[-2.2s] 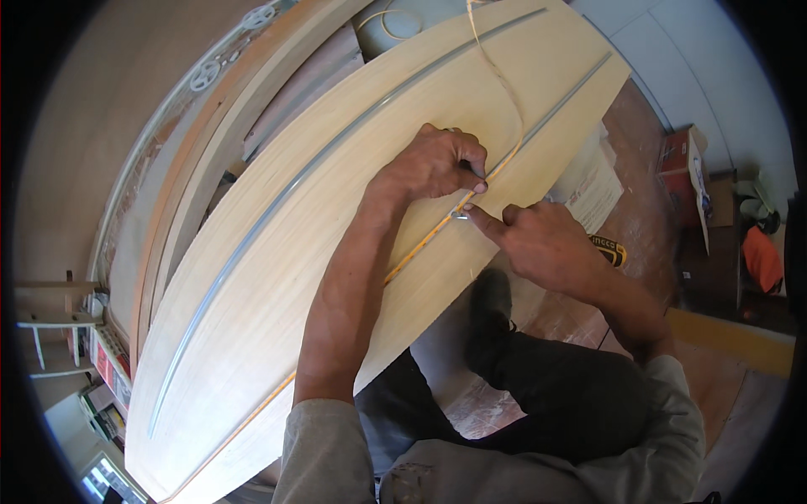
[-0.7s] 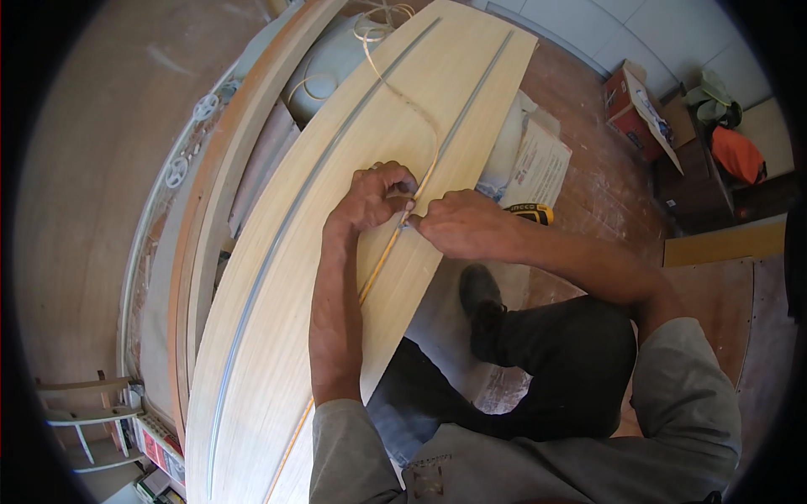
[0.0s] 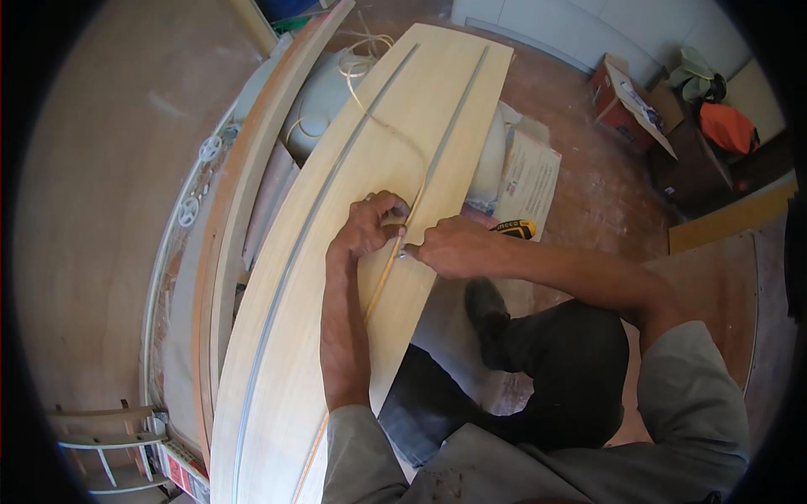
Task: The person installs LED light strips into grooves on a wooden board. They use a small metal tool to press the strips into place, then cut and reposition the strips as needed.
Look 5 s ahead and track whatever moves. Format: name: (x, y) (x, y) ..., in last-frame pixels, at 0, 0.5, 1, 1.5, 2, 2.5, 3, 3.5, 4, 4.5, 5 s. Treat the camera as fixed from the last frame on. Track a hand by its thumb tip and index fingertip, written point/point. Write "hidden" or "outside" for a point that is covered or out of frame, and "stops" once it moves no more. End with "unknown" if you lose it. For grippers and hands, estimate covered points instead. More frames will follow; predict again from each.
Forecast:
yellow LED light strip: (405, 228) (404, 232) (400, 231) (401, 232) (405, 229) (408, 215) (414, 202) (429, 175) (448, 123) (450, 113) (415, 154)
screwdriver with yellow and black handle: (472, 238) (467, 243) (469, 239) (462, 248) (457, 236) (477, 198) (453, 165) (506, 71) (530, 14) outside (539, 79)
left hand: (401, 232)/(402, 213) (404, 232)/(403, 215) (397, 235)/(401, 214) (401, 236)/(403, 215) (401, 235)/(401, 215) (398, 237)/(392, 221) (403, 241)/(398, 242) (401, 244)/(397, 244) (401, 259)/(400, 251) (400, 259)/(398, 247) (319, 149)/(303, 171)
right hand: (432, 257)/(435, 252) (422, 261)/(421, 255) (425, 261)/(428, 259) (421, 269)/(421, 264) (416, 265)/(417, 264) (449, 207)/(442, 190) (435, 178)/(418, 174) (482, 82)/(475, 80) outside outside (509, 77)/(509, 69)

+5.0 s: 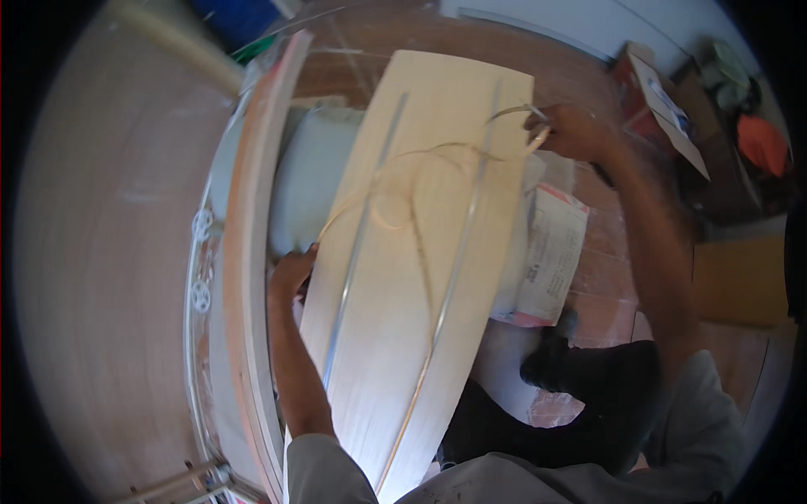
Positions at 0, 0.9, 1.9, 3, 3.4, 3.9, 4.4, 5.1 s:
yellow LED light strip: (422, 258) (403, 249) (431, 216) (423, 278) (434, 310) (437, 319) (425, 343) (429, 334)
screwdriver with yellow and black handle: (574, 145) (553, 150) (536, 143) (572, 133) (432, 242) (455, 261) (444, 304) (444, 297)
right hand: (535, 143)/(533, 124) (516, 139)/(517, 133) (504, 134)/(502, 134) (530, 89)/(531, 77) (427, 263)/(397, 254) (447, 280)/(439, 273) (439, 327)/(430, 317) (438, 318)/(430, 310)

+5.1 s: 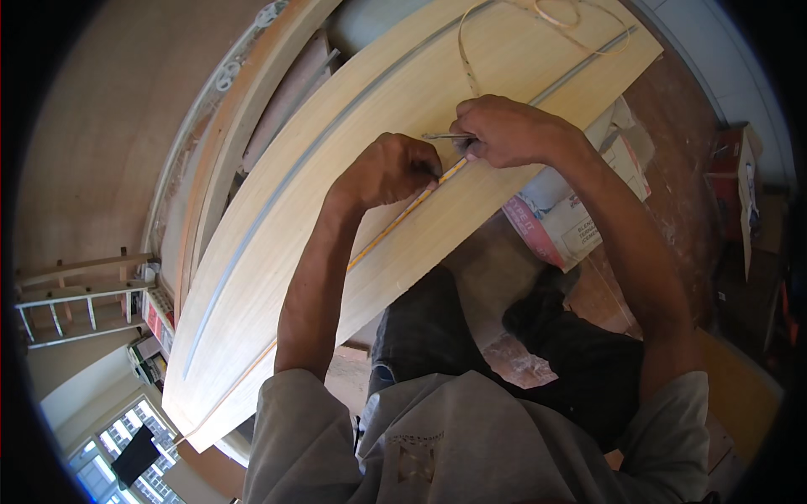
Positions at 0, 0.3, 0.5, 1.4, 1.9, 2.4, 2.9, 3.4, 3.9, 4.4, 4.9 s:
yellow LED light strip: (451, 171) (455, 170) (459, 169) (468, 167) (465, 168) (466, 166) (459, 171) stops
screwdriver with yellow and black handle: (492, 139) (494, 139) (497, 139) (509, 138) (547, 166) (484, 267) (479, 260) (481, 263) (476, 259) stops
left hand: (431, 185)/(434, 171) (435, 175)/(441, 141) (440, 189)/(458, 158) (442, 190)/(466, 165) (448, 183)/(472, 158) (453, 178)/(476, 154) (443, 189)/(472, 159) (430, 196)/(468, 157) stops
right hand: (473, 157)/(468, 145) (473, 154)/(468, 144) (477, 156)/(473, 147) (492, 152)/(483, 139) (492, 144)/(513, 142) (474, 272)/(435, 230) (459, 269)/(434, 219) (466, 269)/(435, 217) (456, 269)/(431, 216) stops

